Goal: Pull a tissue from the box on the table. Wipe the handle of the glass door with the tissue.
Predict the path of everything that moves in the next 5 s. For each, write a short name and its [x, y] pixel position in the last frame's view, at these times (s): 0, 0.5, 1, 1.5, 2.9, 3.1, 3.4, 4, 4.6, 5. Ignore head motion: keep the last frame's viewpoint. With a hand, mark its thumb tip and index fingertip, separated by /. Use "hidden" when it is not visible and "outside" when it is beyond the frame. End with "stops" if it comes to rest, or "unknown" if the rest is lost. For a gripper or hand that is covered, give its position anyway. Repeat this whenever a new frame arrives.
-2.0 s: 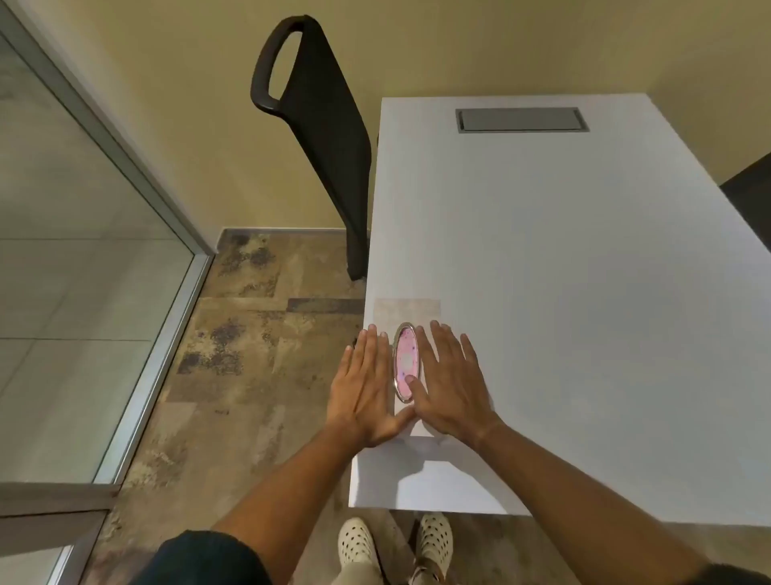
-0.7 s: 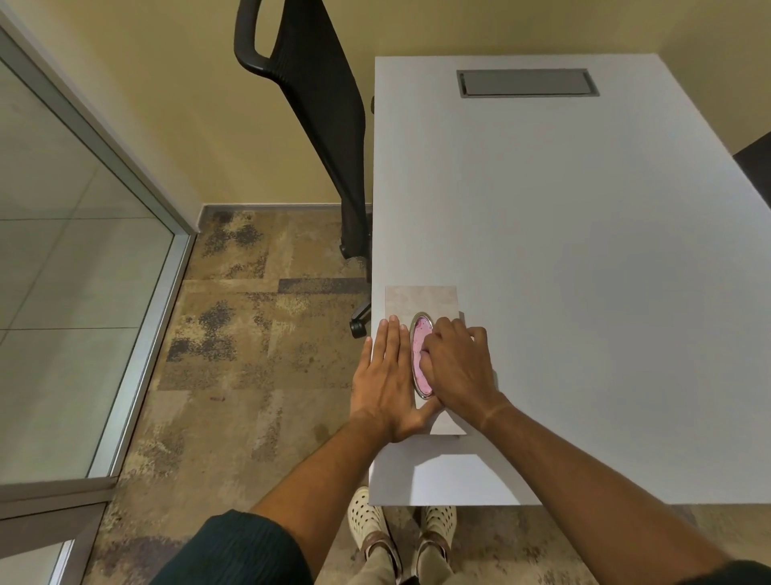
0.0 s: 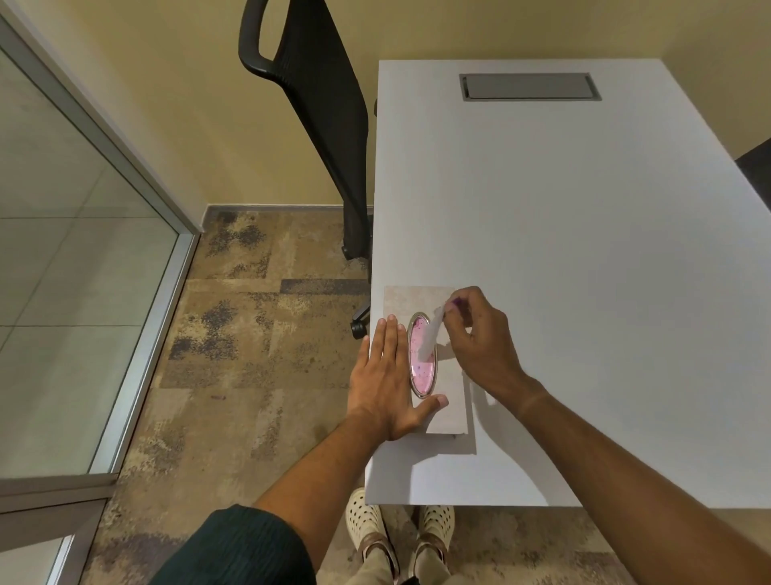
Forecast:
white tissue: [430, 334] [450, 310] [439, 334] [438, 317] [78, 360] outside outside hidden hidden hidden
left hand: [447, 392]/[404, 323] [447, 392]/[401, 323] [446, 391]/[400, 324] [446, 392]/[399, 327] [71, 433]/outside outside outside unknown
right hand: [446, 306]/[448, 304] [485, 263]/[479, 266] [442, 316]/[434, 313] [439, 307]/[436, 303] [118, 356]/[59, 341] outside outside unknown

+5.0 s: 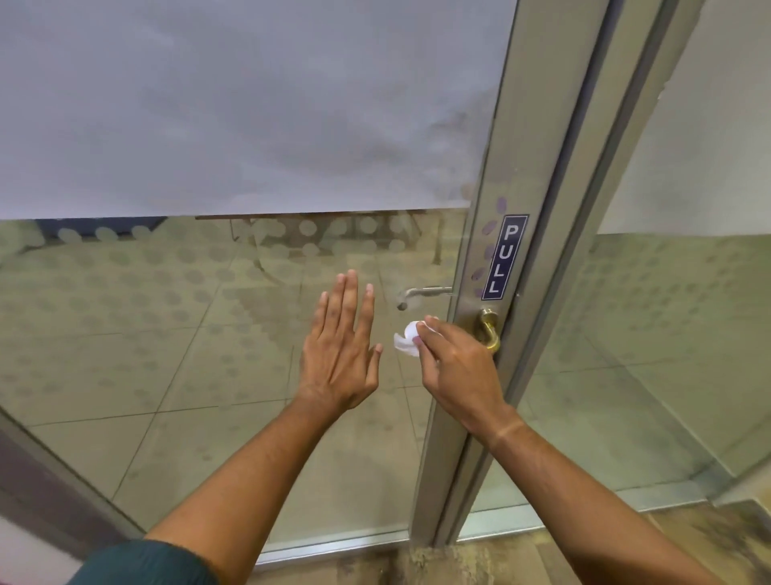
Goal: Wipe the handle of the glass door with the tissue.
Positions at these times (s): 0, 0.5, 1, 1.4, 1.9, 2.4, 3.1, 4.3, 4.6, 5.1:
white tissue: [408, 338] [393, 353] [458, 348] [473, 346] [499, 339] [484, 333] [487, 356] [489, 312] [478, 317] [475, 319]
left hand: [378, 343]/[361, 283] [382, 301]/[373, 252] [408, 284]/[385, 236] [409, 284]/[386, 238] [409, 284]/[388, 238] [411, 284]/[388, 238] [411, 285]/[389, 238] [412, 283]/[398, 233] stops
right hand: [424, 343]/[423, 328] [399, 340]/[405, 326] [413, 368]/[415, 334] [432, 364]/[428, 337] [472, 362]/[464, 337] [500, 365]/[489, 330] [496, 352]/[493, 324] [498, 320]/[495, 310] [479, 328]/[482, 314] [481, 330]/[480, 316]

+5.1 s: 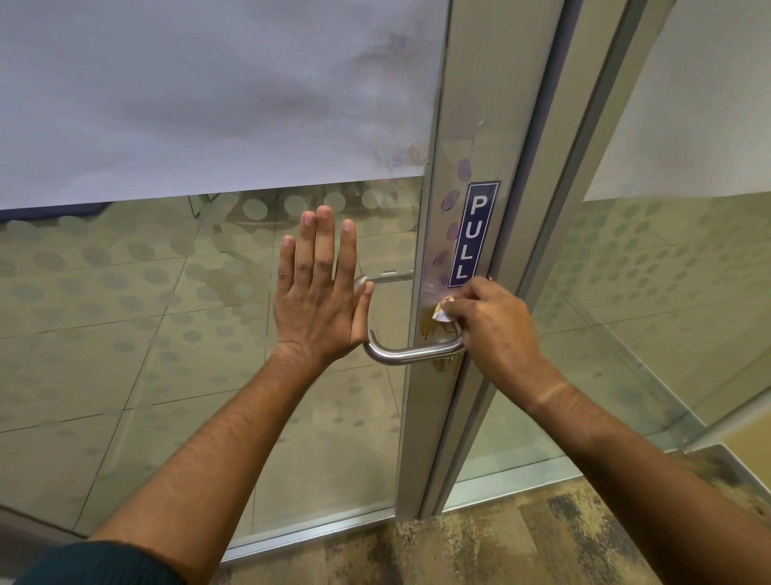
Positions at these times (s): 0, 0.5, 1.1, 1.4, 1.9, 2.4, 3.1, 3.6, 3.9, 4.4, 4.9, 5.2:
white tissue: [442, 310] [467, 310] [475, 317] [469, 310] [468, 338] [468, 358] [470, 388] [466, 381] [458, 377] [462, 364] [455, 368] [450, 381]
right hand: [449, 323]/[449, 306] [465, 308]/[464, 309] [474, 323]/[480, 309] [459, 334]/[471, 310] [462, 355]/[463, 339] [462, 361]/[458, 348] [464, 386]/[469, 374] [460, 379]/[466, 366] [458, 377]/[468, 366] [457, 367]/[470, 352] [453, 369]/[458, 356] [452, 376]/[451, 369]

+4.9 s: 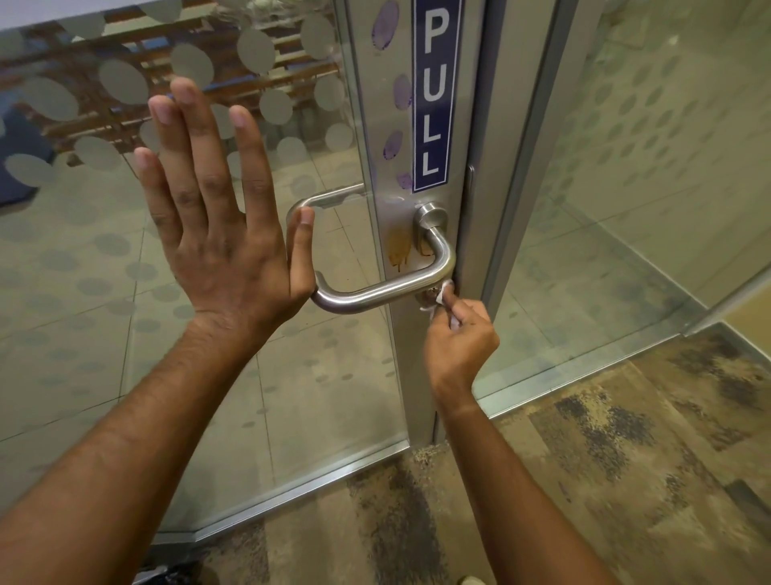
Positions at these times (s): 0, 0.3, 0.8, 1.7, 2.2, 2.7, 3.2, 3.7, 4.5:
white tissue: [443, 299] [439, 316] [448, 283] [435, 231] [406, 216] [399, 231] [391, 246] [408, 222] [415, 257]
left hand: [301, 190]/[209, 111] [299, 191]/[211, 110] [293, 196]/[212, 109] [287, 191]/[206, 82] [289, 192]/[208, 84] [291, 192]/[209, 83] [290, 194]/[208, 84] [289, 192]/[205, 83] [292, 194]/[202, 85]
right hand: [441, 300]/[445, 283] [441, 308]/[439, 300] [446, 290]/[443, 281] [462, 242]/[450, 214] [410, 235]/[417, 219] [418, 249]/[409, 209] [413, 253]/[395, 217] [428, 237]/[420, 207] [416, 264]/[414, 253]

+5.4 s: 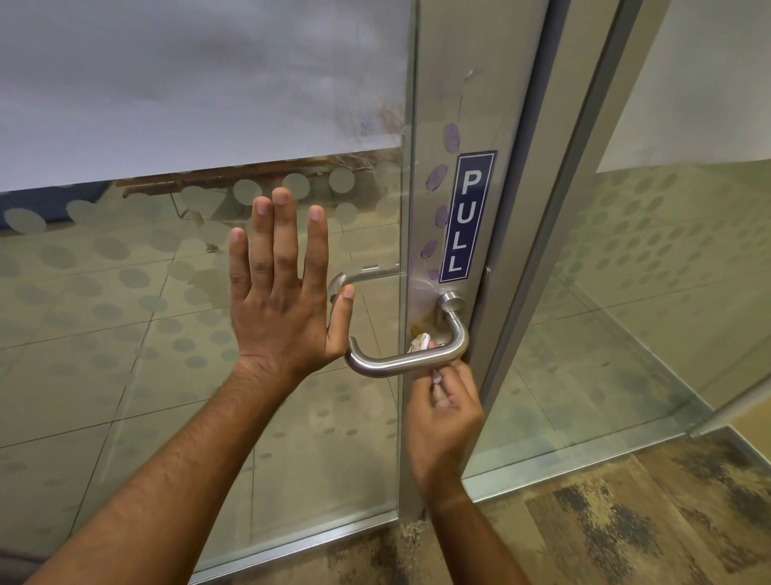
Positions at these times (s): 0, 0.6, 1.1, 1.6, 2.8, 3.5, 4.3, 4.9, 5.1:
white tissue: [423, 346] [416, 327] [420, 334] [418, 308] [414, 324] [416, 321] [476, 367] [445, 341] [446, 336]
right hand: [420, 370]/[418, 353] [405, 341]/[422, 323] [397, 371]/[414, 336] [372, 364]/[419, 310] [381, 380]/[408, 325] [393, 378]/[412, 324] [478, 359]/[483, 349] [449, 358]/[460, 334] [451, 344]/[468, 322]

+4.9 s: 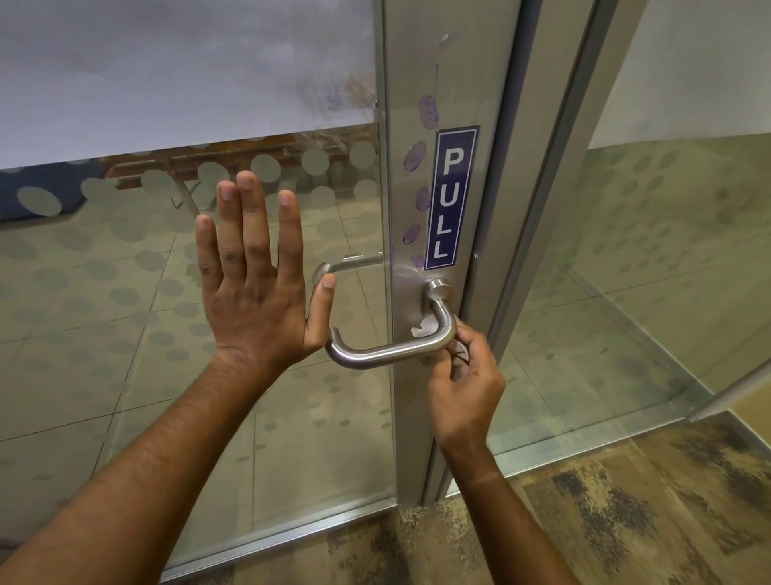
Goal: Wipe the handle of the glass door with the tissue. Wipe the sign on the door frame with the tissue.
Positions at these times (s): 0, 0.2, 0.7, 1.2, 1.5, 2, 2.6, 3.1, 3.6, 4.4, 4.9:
white tissue: [434, 330] [434, 325] [460, 300] [465, 302] [476, 315] [490, 335] [449, 350] [458, 336] [480, 294] [462, 87] [458, 88]
left hand: [323, 260]/[270, 184] [325, 259]/[271, 184] [324, 260]/[271, 183] [325, 260]/[273, 183] [324, 258]/[268, 182] [324, 258]/[270, 183] [325, 259]/[272, 184] [327, 262]/[273, 184] [329, 268]/[276, 182] [338, 202]/[275, 85] [339, 201]/[279, 83]
right hand: [438, 347]/[449, 322] [439, 334]/[456, 311] [459, 306]/[468, 287] [442, 313]/[459, 286] [448, 349]/[445, 333] [489, 345]/[495, 322] [446, 361]/[445, 344] [452, 346]/[457, 324] [482, 296]/[494, 269] [470, 122]/[476, 94] [430, 165]/[436, 102]

